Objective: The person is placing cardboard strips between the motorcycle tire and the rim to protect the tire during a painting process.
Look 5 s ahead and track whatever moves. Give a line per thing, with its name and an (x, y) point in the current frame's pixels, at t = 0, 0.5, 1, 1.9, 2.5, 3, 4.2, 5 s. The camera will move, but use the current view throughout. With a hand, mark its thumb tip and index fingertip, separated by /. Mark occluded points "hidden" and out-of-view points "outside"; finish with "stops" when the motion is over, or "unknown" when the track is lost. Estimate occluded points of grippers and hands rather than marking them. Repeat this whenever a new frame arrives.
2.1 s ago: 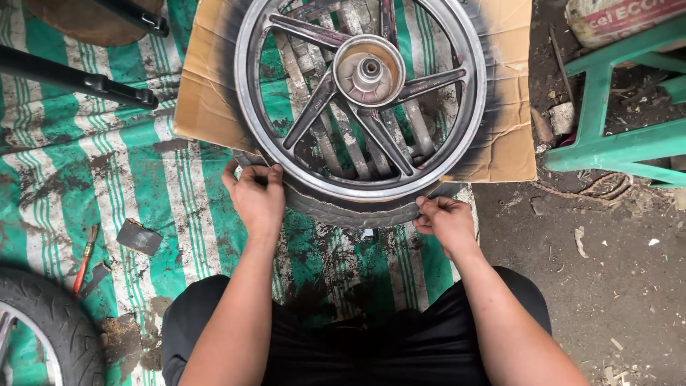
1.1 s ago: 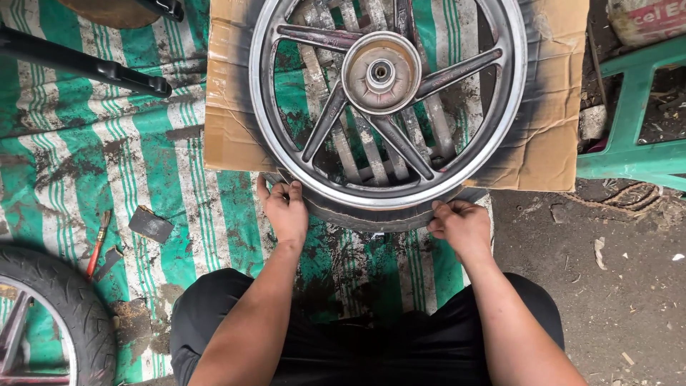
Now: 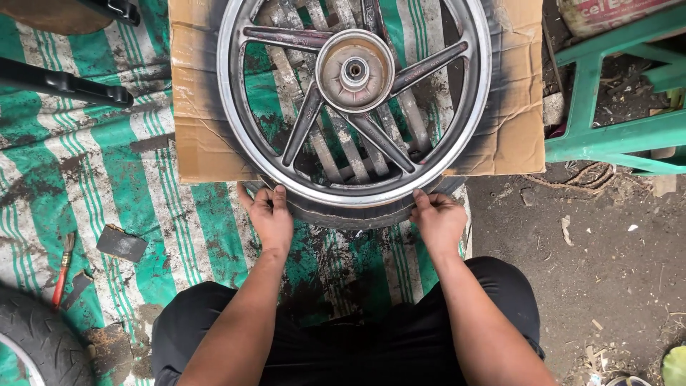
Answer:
large paint-stained cardboard sheet: (512, 94) (510, 85) (507, 80) (505, 79) (509, 84) (502, 83) (505, 75) (505, 65)
left hand: (279, 187)/(282, 202) (280, 188)/(284, 204) (281, 191)/(286, 205) (282, 191)/(286, 205) (283, 190)/(286, 203) (291, 194)/(283, 204) (317, 211)/(283, 210) (320, 211)/(290, 209)
right hand: (419, 195)/(418, 204) (428, 187)/(425, 194) (418, 186)/(422, 197) (427, 185)/(426, 197) (390, 203)/(393, 219) (397, 199)/(396, 216) (410, 197)/(411, 211) (419, 186)/(416, 204)

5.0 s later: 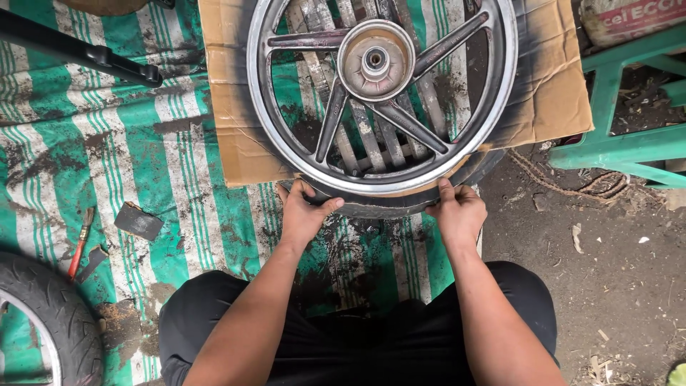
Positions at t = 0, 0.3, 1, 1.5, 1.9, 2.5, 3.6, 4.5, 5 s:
silver spoked motorcycle wheel with tire: (378, 64) (379, 62) (370, 67) (374, 62) (368, 63) (364, 65) (362, 69) (366, 71) (363, 75)
large paint-stained cardboard sheet: (549, 62) (541, 64) (541, 66) (548, 65) (540, 64) (537, 66) (532, 68) (530, 64) (530, 71)
left hand: (341, 201)/(311, 197) (362, 213)/(351, 204) (401, 217)/(418, 205) (405, 210)/(426, 194) (418, 206)/(416, 200) (423, 201)/(431, 187) (424, 202)/(430, 185) (427, 201)/(417, 180) (425, 205)/(416, 185)
right hand: (445, 182)/(440, 200) (442, 183)/(441, 198) (434, 187)/(460, 194) (437, 181)/(448, 191) (432, 180)/(443, 190) (449, 174)/(445, 189) (456, 164)/(460, 181) (456, 169)/(453, 185) (455, 175)/(452, 189)

